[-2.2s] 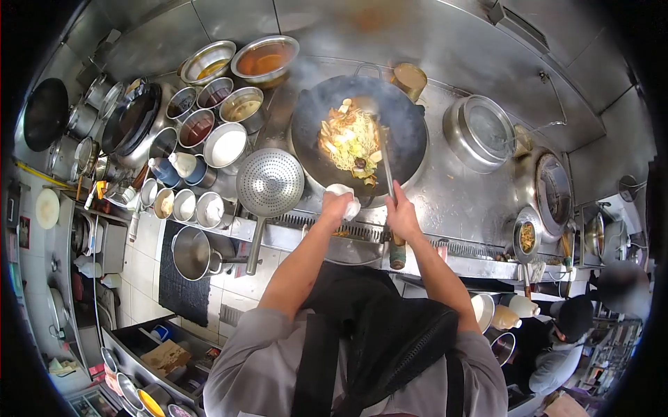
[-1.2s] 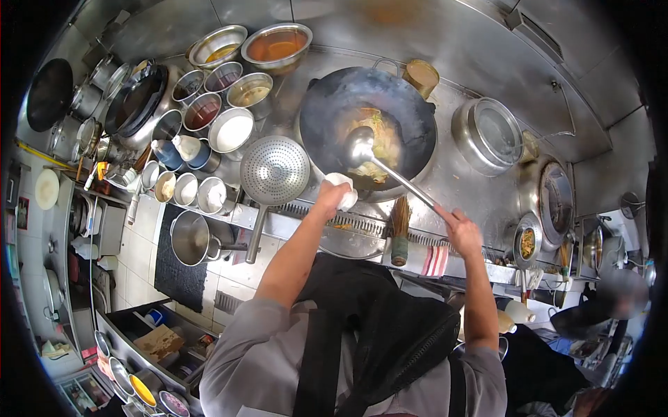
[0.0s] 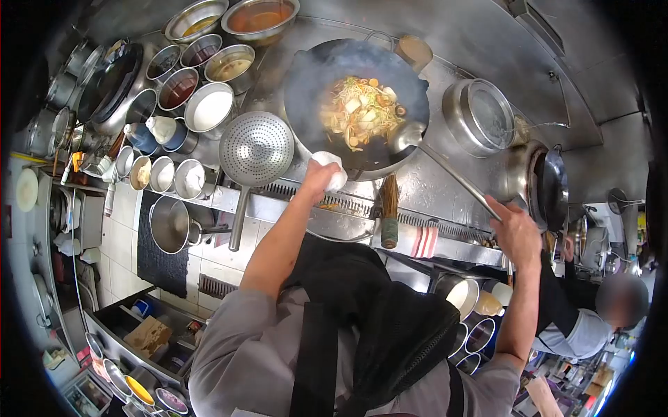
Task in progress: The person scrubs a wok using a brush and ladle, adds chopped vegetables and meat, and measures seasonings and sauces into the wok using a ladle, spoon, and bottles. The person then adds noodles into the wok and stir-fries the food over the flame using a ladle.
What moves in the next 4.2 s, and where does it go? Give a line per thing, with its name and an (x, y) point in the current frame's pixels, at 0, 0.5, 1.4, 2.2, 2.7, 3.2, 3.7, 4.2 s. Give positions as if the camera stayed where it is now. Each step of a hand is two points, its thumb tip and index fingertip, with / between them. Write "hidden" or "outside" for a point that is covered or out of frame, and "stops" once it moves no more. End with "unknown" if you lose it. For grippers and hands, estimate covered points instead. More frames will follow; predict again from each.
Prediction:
long-handled steel ladle: (449, 169) (414, 137) (364, 138) (430, 181) (407, 146) (408, 123) (379, 153) (428, 163)
noodles with vegetables and meat: (362, 112) (357, 107) (354, 115) (365, 120) (356, 108) (352, 109) (360, 111) (374, 127)
right hand: (494, 222)/(490, 196) (409, 182)/(420, 167) (406, 194)/(404, 171) (481, 240)/(480, 218) (405, 190)/(415, 175) (407, 165)/(415, 151) (422, 206)/(417, 185) (479, 241)/(479, 217)

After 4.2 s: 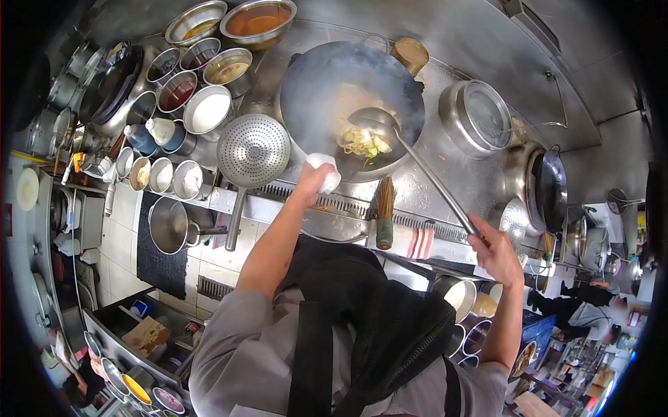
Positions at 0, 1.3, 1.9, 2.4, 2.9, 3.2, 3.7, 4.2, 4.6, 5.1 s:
long-handled steel ladle: (420, 163) (411, 134) (368, 150) (439, 171) (418, 142) (393, 137) (397, 127) (386, 155) (444, 172) (417, 142)
noodles with vegetables and meat: (365, 127) (349, 112) (354, 120) (355, 123) (349, 113) (347, 113) (342, 113) (353, 118) (357, 123) (350, 113)
right hand: (472, 240)/(472, 216) (409, 182)/(418, 168) (410, 204)/(406, 182) (489, 238)/(488, 212) (429, 197)/(435, 182) (397, 181)/(406, 165) (401, 166)/(407, 152) (435, 207)/(429, 188) (494, 235)/(491, 210) (415, 194)/(425, 177)

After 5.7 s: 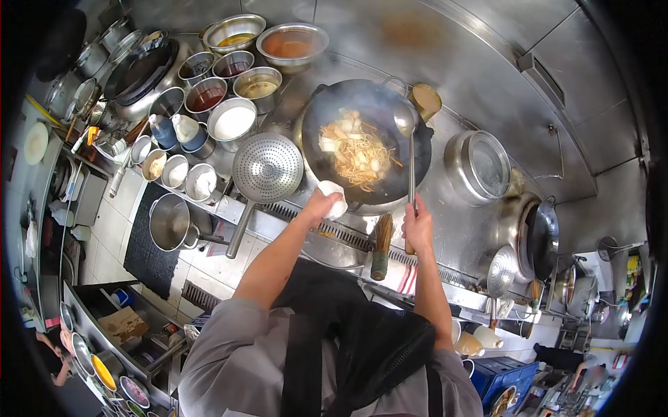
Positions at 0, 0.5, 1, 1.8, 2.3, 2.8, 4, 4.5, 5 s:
large black wok: (366, 142) (367, 142) (367, 142) (359, 170) (364, 169) (370, 151) (366, 144) stops
long-handled steel ladle: (411, 167) (382, 187) (417, 199) (398, 212) (387, 220) (423, 200) (410, 197) (417, 227) (403, 229)
white cloth: (334, 197) (334, 198) (335, 198) (327, 243) (334, 239) (343, 208) stops
noodles with vegetables and meat: (356, 150) (362, 153) (370, 160) (350, 183) (368, 182) (370, 169) (365, 150) (373, 156) (368, 154)
left hand: (340, 195)/(339, 191) (339, 196)/(338, 191) (344, 197)/(344, 195) (334, 243)/(334, 235) (342, 237)/(342, 227) (350, 205)/(350, 200) (350, 201)/(349, 195) (350, 199)/(350, 196) (343, 194)/(342, 192)
right hand: (406, 206)/(415, 195) (416, 241)/(415, 220) (434, 265)/(440, 244) (428, 272)/(428, 250) (420, 274)/(420, 255) (429, 272)/(437, 257) (456, 249)/(451, 232) (462, 287)/(463, 266) (444, 286)/(445, 267)

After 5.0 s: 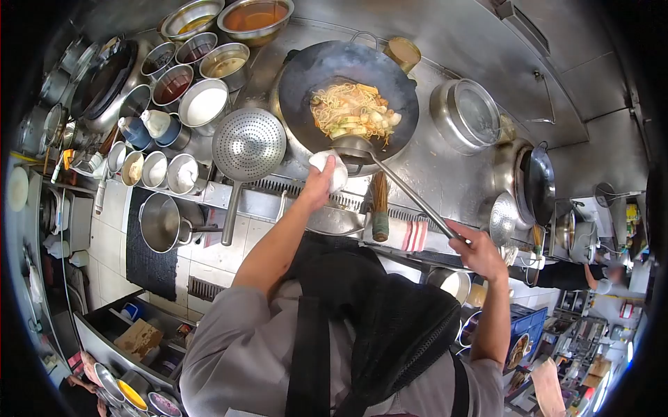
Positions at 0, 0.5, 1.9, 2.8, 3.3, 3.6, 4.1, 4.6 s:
large black wok: (349, 103) (348, 103) (348, 103) (346, 121) (347, 138) (347, 128) (349, 111) (342, 99)
long-handled steel ladle: (401, 185) (437, 171) (359, 127) (395, 168) (413, 195) (389, 161) (401, 179) (435, 185)
white cloth: (333, 169) (332, 167) (331, 169) (332, 197) (331, 205) (330, 213) (324, 171) (256, 208)
noodles with vegetables and meat: (353, 112) (350, 110) (348, 114) (354, 112) (354, 133) (349, 105) (350, 108) (340, 108)
left hand: (332, 157)/(330, 155) (338, 161)/(333, 157) (338, 160)/(334, 160) (344, 194)/(343, 190) (345, 189)/(349, 188) (342, 205)/(341, 200) (337, 164)/(337, 161) (266, 206)/(251, 197)
right hand: (453, 240)/(450, 220) (486, 220)/(481, 196) (393, 177)/(392, 155) (436, 219)/(433, 200) (480, 239)/(469, 223) (427, 217)/(424, 195) (433, 250)/(436, 230) (424, 233)/(432, 223)

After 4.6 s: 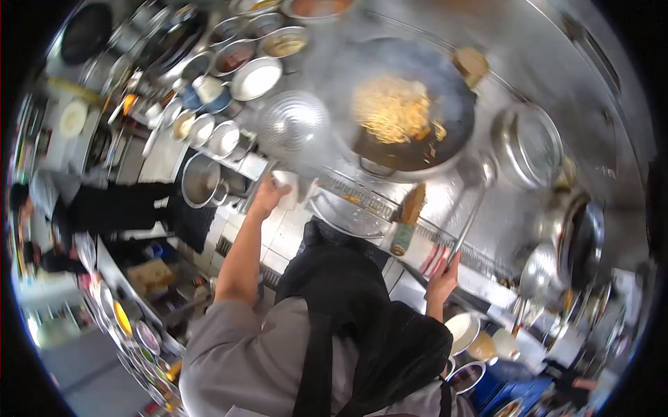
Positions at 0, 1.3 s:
white cloth: (286, 188) (258, 215)
left hand: (291, 187)/(281, 176) (152, 354)/(148, 353)
right hand: (444, 261)/(458, 252) (288, 263)/(287, 246)

